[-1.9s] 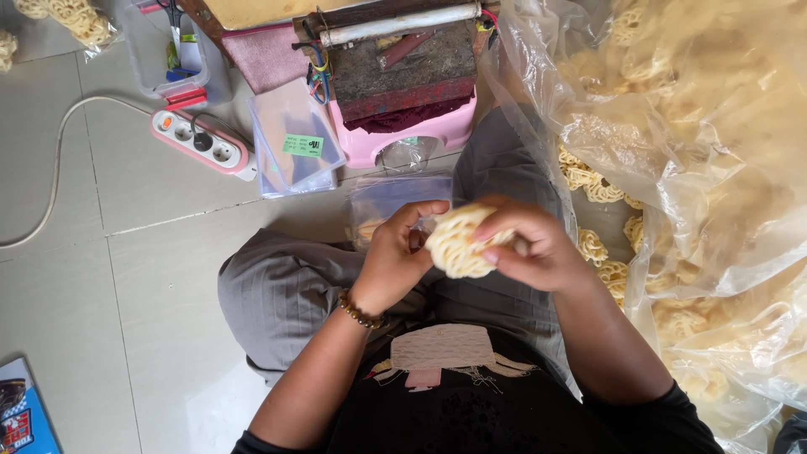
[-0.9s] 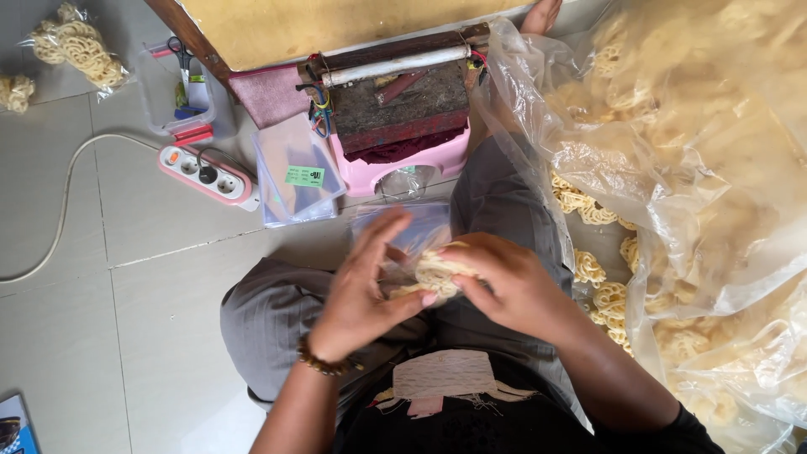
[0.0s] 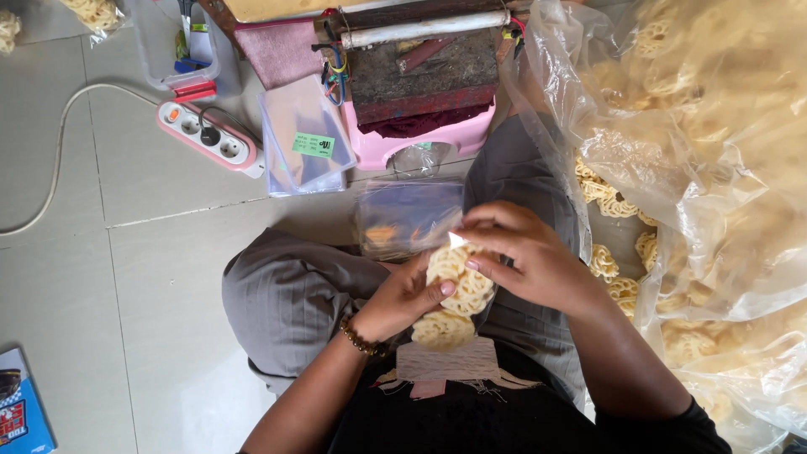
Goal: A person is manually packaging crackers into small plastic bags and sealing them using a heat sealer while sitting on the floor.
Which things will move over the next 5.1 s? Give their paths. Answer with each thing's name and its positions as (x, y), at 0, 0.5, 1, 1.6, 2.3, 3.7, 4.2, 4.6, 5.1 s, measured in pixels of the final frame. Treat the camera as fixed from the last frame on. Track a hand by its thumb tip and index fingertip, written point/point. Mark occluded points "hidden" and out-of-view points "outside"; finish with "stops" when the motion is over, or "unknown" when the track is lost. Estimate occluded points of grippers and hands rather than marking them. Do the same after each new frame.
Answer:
small clear plastic cracker bag: (451, 293) (445, 288) (431, 261) (444, 211) (430, 165) (423, 107) (413, 197) (390, 245) (350, 313)
round lattice cracker: (459, 277) (448, 280) (434, 256) hidden hidden hidden hidden hidden hidden
left hand: (457, 286)/(460, 241) (460, 299)/(447, 244) (446, 254)/(431, 198) (413, 198)/(420, 194) (396, 150)/(404, 130) (379, 58)/(380, 59) (384, 172)/(388, 175) (317, 235)/(326, 205) (276, 325)/(304, 272)
right hand: (467, 264)/(452, 242) (459, 254)/(451, 256) (490, 208)/(488, 188) (498, 201)/(492, 203) (483, 155)/(476, 145) (464, 41)/(465, 46) (442, 167)/(427, 167) (442, 294)/(441, 224) (387, 330)/(393, 304)

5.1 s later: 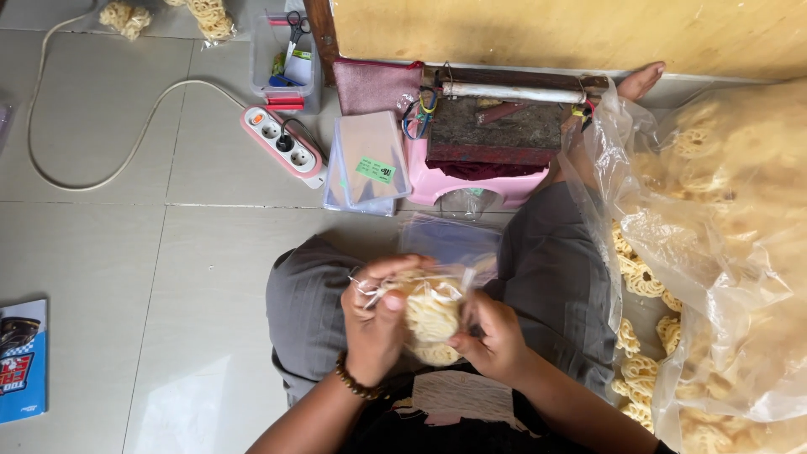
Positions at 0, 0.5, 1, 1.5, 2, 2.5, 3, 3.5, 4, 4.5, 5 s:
small clear plastic cracker bag: (431, 313) (169, 81) hidden hidden hidden hidden hidden hidden hidden hidden hidden
large plastic sack of crackers: (721, 265) (721, 265) (721, 265) (721, 265) (800, 348) (748, 343) outside outside outside outside outside
small clear plastic cracker bag: hidden hidden hidden hidden hidden hidden hidden (451, 245) (453, 249) (560, 351) (529, 363)
left hand: (392, 300)/(409, 264) (346, 331)/(307, 299) (445, 273)/(435, 244) (421, 248)/(423, 229) (411, 249)/(405, 218) (417, 251)/(409, 220) (416, 249)/(408, 220) (412, 244)/(409, 220) (432, 243)/(423, 216) (569, 365)/(585, 345) (513, 314)/(520, 304)
right hand: (453, 339)/(455, 319) (371, 253)/(355, 201) (662, 321)/(646, 312) (686, 358)/(736, 365) (735, 425)/(783, 425) outside outside outside (743, 442)/(776, 451) (690, 385)/(715, 373) (666, 336)/(683, 343)

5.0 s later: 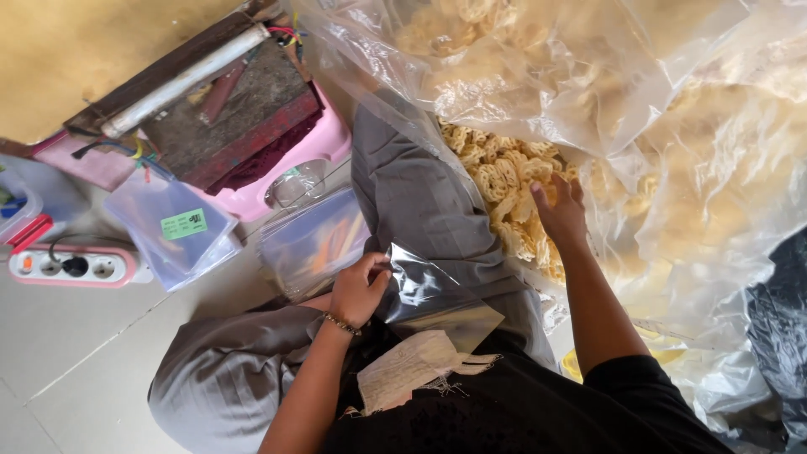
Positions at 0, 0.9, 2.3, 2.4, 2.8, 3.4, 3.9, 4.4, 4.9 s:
small clear plastic cracker bag: (435, 296) (246, 327) (305, 327) (312, 338) (309, 308) (307, 317) (256, 340) (270, 346) (268, 347)
round lattice cracker: hidden (512, 159) (295, 326) hidden hidden hidden (205, 374) (229, 374) (218, 379)
round lattice cracker: hidden (519, 169) (347, 378) (350, 374) (308, 322) (294, 335) (320, 334) (346, 319) (304, 313)
left hand: (388, 273)/(390, 257) (216, 329)/(198, 322) (272, 329)/(277, 310) (283, 332)/(287, 308) (290, 334)/(277, 297) (304, 335)/(287, 296) (295, 322)/(282, 282) (290, 312)/(281, 278) (271, 322)/(260, 291)
right hand: (529, 187)/(551, 177) (517, 180)/(528, 149) (353, 359)/(328, 360) (360, 352)/(328, 352) (322, 317)/(293, 293) (301, 340)/(279, 327) (316, 327)/(296, 313) (344, 310)/(313, 300) (304, 313)/(286, 316)

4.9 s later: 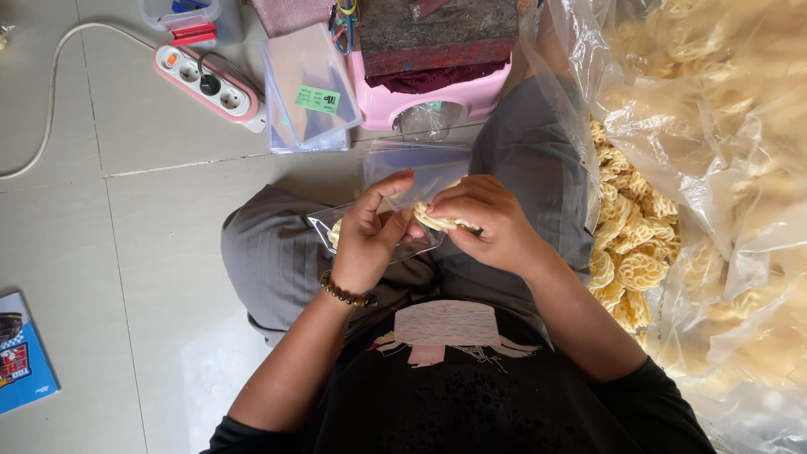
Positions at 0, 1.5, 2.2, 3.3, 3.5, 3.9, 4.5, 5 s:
small clear plastic cracker bag: (376, 235) (441, 260) (478, 226) (468, 269) (469, 276) (465, 272) (482, 261) (515, 242)
round lattice cracker: (338, 233) (420, 276) (458, 246) (455, 297) (453, 308) hidden hidden hidden
round lattice cracker: (444, 219) (478, 237) (507, 185) (474, 258) (475, 271) (465, 266) (475, 270) (505, 244)
left hand: (406, 212)/(412, 180) (426, 276)/(419, 254) (450, 249)/(454, 213) (467, 247)/(472, 229) (483, 263)/(481, 231) (467, 304)/(453, 254) (483, 292)/(480, 235) (508, 273)/(507, 203)
right hand: (442, 220)/(429, 213) (475, 225)/(454, 210) (531, 179)/(511, 151) (491, 213)/(487, 219) (490, 227)/(492, 230) (483, 250)/(488, 246) (633, 214)/(637, 196) (668, 174)/(692, 153)

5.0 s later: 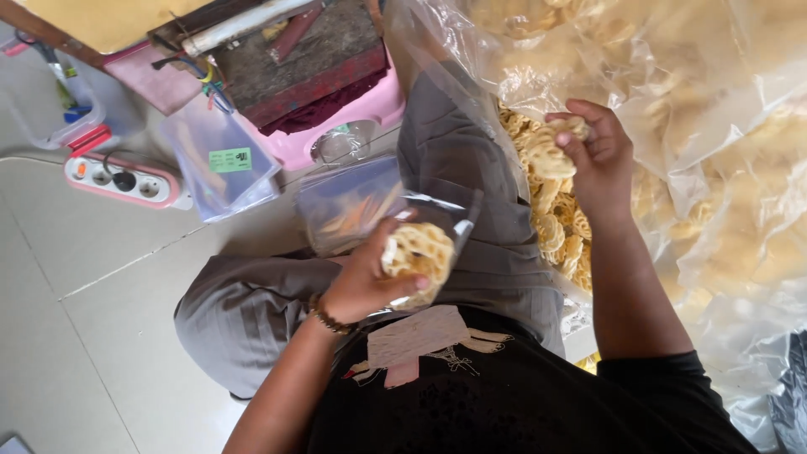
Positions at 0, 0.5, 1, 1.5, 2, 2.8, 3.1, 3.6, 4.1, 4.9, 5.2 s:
small clear plastic cracker bag: (426, 250) (431, 284) (426, 302) (429, 299) (403, 257) (375, 254) (365, 258) (367, 255) (399, 249) (387, 243) (377, 261)
broken cracker piece: (552, 149) (437, 255) (407, 282) (406, 290) (364, 246) (346, 248) (336, 252) (333, 242) hidden hidden hidden
broken cracker piece: hidden hidden hidden hidden hidden hidden hidden hidden (463, 187) (396, 224) (379, 231)
left hand: (426, 284)/(410, 213) (438, 307)/(429, 243) (434, 288)/(433, 245) (424, 308)/(434, 268) (387, 256)/(388, 216) (371, 259)/(362, 212) (362, 263)/(354, 218) (360, 258)/(351, 208) (414, 274)/(382, 199) (400, 276)/(367, 206) (390, 278)/(367, 216)
right hand: (555, 133)/(570, 106) (452, 235)/(431, 234) (459, 213)/(441, 208) (521, 154)/(526, 133) (519, 132)/(509, 119) (545, 191)/(536, 182) (536, 181)/(533, 162) (545, 167)/(534, 150) (471, 183)/(446, 176) (421, 222)/(382, 194) (409, 235)/(391, 213)

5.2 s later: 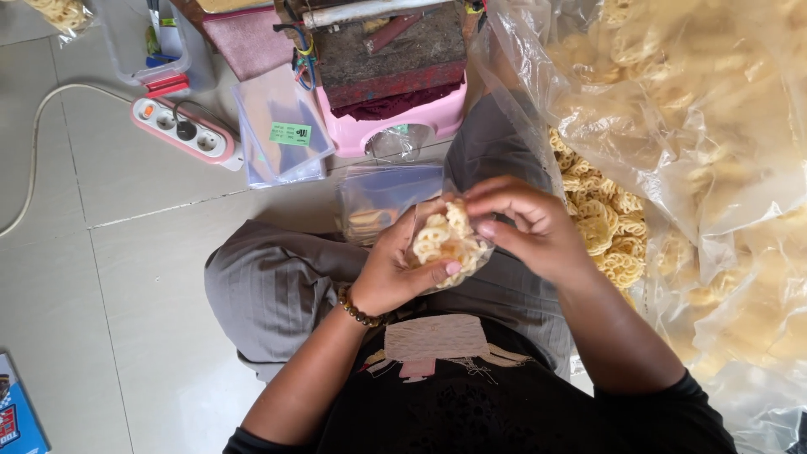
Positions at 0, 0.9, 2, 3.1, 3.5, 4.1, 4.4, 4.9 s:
small clear plastic cracker bag: (448, 243) (417, 211) (394, 80) (386, 138) (384, 187) (393, 326) (329, 275) hidden
left hand: (456, 262)/(447, 200) (369, 197)/(367, 202) (349, 36)/(350, 38) (376, 113)/(382, 111) (308, 163)/(313, 160) (265, 364)/(309, 328) (127, 333)/(119, 288) (294, 271)/(265, 248)
right hand: (484, 225)/(472, 202) (479, 195)/(480, 197) (427, 15)/(429, 22) (395, 111)/(386, 105) (480, 166)/(470, 152) (363, 310)/(336, 272) (341, 269)/(337, 258) (369, 204)/(363, 205)

